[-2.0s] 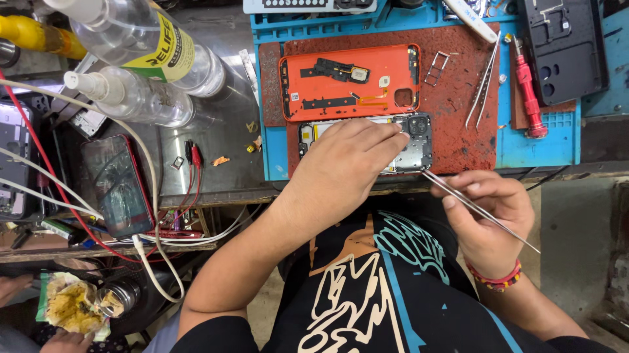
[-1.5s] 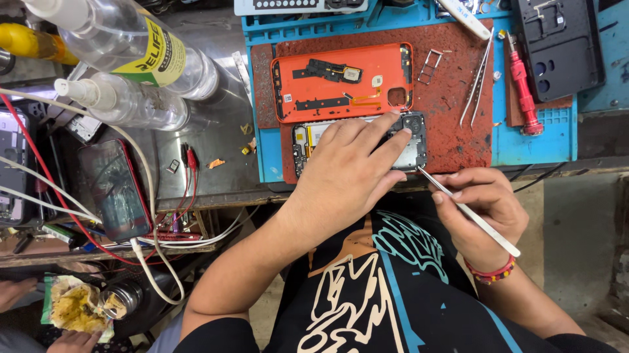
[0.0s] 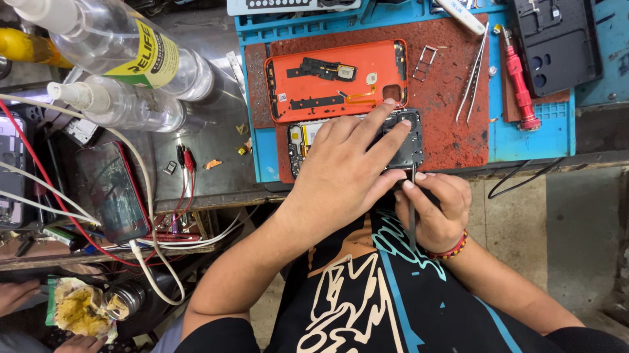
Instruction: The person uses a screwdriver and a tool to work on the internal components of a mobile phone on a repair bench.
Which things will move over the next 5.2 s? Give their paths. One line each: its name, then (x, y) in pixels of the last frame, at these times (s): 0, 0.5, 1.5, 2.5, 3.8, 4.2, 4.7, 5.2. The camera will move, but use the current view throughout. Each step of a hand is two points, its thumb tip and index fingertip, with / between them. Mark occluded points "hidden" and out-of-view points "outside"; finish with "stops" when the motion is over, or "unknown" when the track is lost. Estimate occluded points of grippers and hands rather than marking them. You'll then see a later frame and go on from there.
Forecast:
metal tweezers: (413, 208) (434, 214) (441, 216) (437, 164) (464, 155) (463, 151) (475, 188) (456, 216)
left hand: (399, 177)/(401, 122) (398, 176)/(402, 118) (400, 177)/(402, 102) (394, 163)/(380, 107) (392, 160)/(374, 107) (392, 159)/(373, 105) (392, 159)/(374, 109) (391, 159)/(383, 110)
right hand: (402, 188)/(405, 184) (417, 197)/(429, 185) (423, 196)/(442, 183) (411, 140)/(426, 137) (431, 128)/(442, 132) (438, 122)/(447, 127) (451, 160)/(459, 160) (433, 193)/(443, 193)

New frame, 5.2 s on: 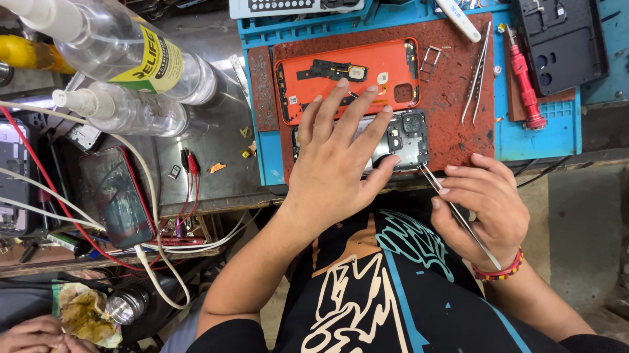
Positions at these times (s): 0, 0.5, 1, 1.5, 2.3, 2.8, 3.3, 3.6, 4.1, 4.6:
metal tweezers: (460, 217) (460, 217) (460, 216) (446, 214) (460, 217) (456, 215) (456, 215) (452, 215) (436, 209) (423, 204)
left hand: (394, 160)/(386, 111) (394, 161)/(386, 113) (393, 160)/(386, 112) (398, 180)/(397, 109) (400, 180)/(389, 97) (403, 178)/(389, 95) stops
right hand: (436, 194)/(447, 193) (436, 194)/(446, 192) (435, 192)/(445, 191) (429, 194)/(429, 193) (439, 192)/(450, 192) (437, 193)/(441, 191) (436, 191)/(435, 189) (433, 191)/(432, 188) (420, 187)/(416, 188) (411, 181)/(406, 185)

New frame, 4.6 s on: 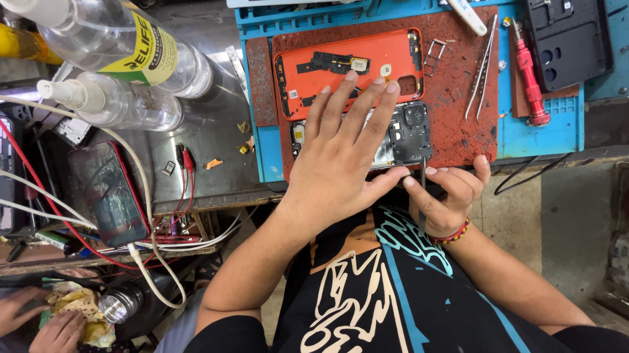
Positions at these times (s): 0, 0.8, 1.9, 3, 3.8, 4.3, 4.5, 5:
metal tweezers: (423, 201) (416, 199) (416, 198) (422, 202) (421, 202) (421, 202) (423, 205) (464, 197)
black plastic motherboard cover: (411, 132) (411, 132) (421, 137) (428, 133) (407, 139) (404, 136) (401, 136) (394, 139)
left hand: (404, 173)/(391, 87) (414, 167)/(395, 83) (414, 167)/(427, 80) (406, 174)/(415, 79) (380, 180)/(381, 92) (375, 179)/(374, 94) stops
right hand: (410, 178)/(405, 182) (409, 179)/(401, 177) (404, 181)/(398, 181) (408, 184)/(403, 190) (406, 185)/(401, 190) (406, 187)/(401, 190) (409, 190)/(407, 192) (425, 179)/(439, 184)

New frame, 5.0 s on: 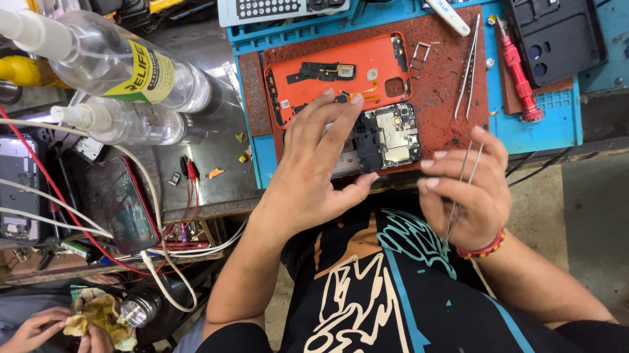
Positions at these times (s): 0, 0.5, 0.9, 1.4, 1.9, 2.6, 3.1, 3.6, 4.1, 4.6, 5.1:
metal tweezers: (460, 196) (428, 165) (424, 163) (422, 157) (450, 153) (456, 151) (453, 158) (464, 152) (460, 154) (464, 158) (432, 172)
black plastic motherboard cover: (368, 143) (367, 146) (367, 145) (365, 147) (366, 147) (368, 144) (394, 132) (397, 134) (391, 139) (397, 139) (367, 149)
left hand: (370, 179)/(358, 99) (369, 181)/(359, 100) (367, 181)/(361, 99) (367, 181)/(361, 102) (370, 182)/(360, 106) (365, 181)/(358, 101) (379, 176)/(372, 105) (381, 160)/(357, 101) (390, 178)/(394, 138) (391, 182)/(368, 125) (380, 182)/(353, 110)
right hand: (421, 179)/(434, 184) (399, 159)/(406, 158) (399, 157)/(404, 156) (385, 155)/(400, 151) (413, 139)/(427, 146) (420, 134)/(437, 140) (413, 154)/(437, 152) (416, 136)/(447, 144) (417, 133)/(445, 142) (419, 139)/(449, 147) (394, 163)/(416, 168)

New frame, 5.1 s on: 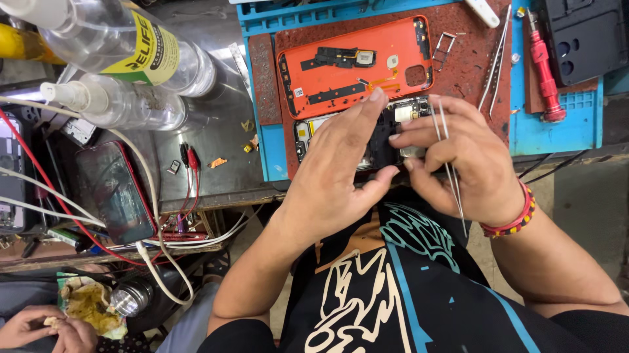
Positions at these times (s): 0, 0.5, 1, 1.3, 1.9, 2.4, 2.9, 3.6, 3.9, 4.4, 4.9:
metal tweezers: (449, 167) (446, 156) (443, 155) (448, 155) (441, 158) (441, 164) (444, 161) (449, 167) (452, 168) (472, 174) (473, 179)
black plastic motherboard cover: (383, 140) (384, 141) (384, 142) (384, 142) (385, 144) (384, 144) (385, 143) (383, 142) (362, 123) (320, 89) (320, 89)
left hand: (393, 176)/(375, 98) (394, 178)/(367, 99) (394, 179)/(369, 95) (395, 180)/(366, 99) (396, 181)/(371, 106) (394, 182)/(371, 97) (394, 181)/(368, 100) (396, 181)/(370, 98) (384, 165)/(340, 83) (336, 133)/(299, 71) (280, 251)/(277, 244)
right hand: (408, 156)/(434, 162) (403, 146)/(434, 153) (403, 146)/(433, 153) (406, 146)/(439, 155) (403, 147)/(433, 158) (402, 146)/(429, 159) (406, 142)/(436, 156) (421, 145)/(437, 161) (423, 147)/(441, 161) (440, 142)/(460, 165) (438, 152)/(459, 169)

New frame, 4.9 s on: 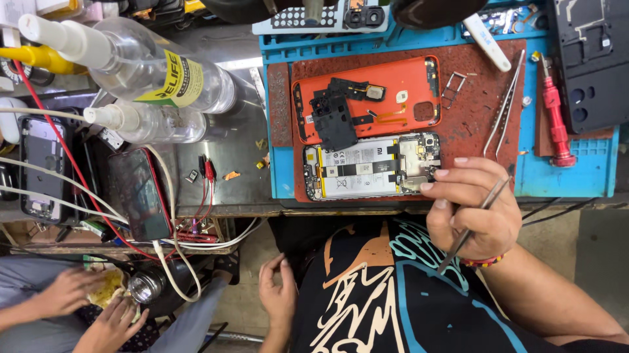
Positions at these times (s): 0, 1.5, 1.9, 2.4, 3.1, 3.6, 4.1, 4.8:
metal tweezers: (474, 224) (456, 225) (456, 225) (455, 225) (479, 224) (516, 224) (556, 257) (518, 270)
left hand: (285, 263)/(283, 256) (108, 305)/(111, 305) (108, 306)/(111, 305) (106, 310)/(109, 309) (247, 287)/(248, 284) (305, 278)/(313, 267) (384, 175)/(396, 165) (397, 159)/(396, 160)
right hand: (442, 192)/(460, 212) (425, 193)/(440, 211) (426, 192)/(439, 210) (425, 192)/(437, 210) (439, 201)/(455, 204) (501, 216)/(493, 192) (566, 265)/(522, 223) (499, 263)/(481, 239)

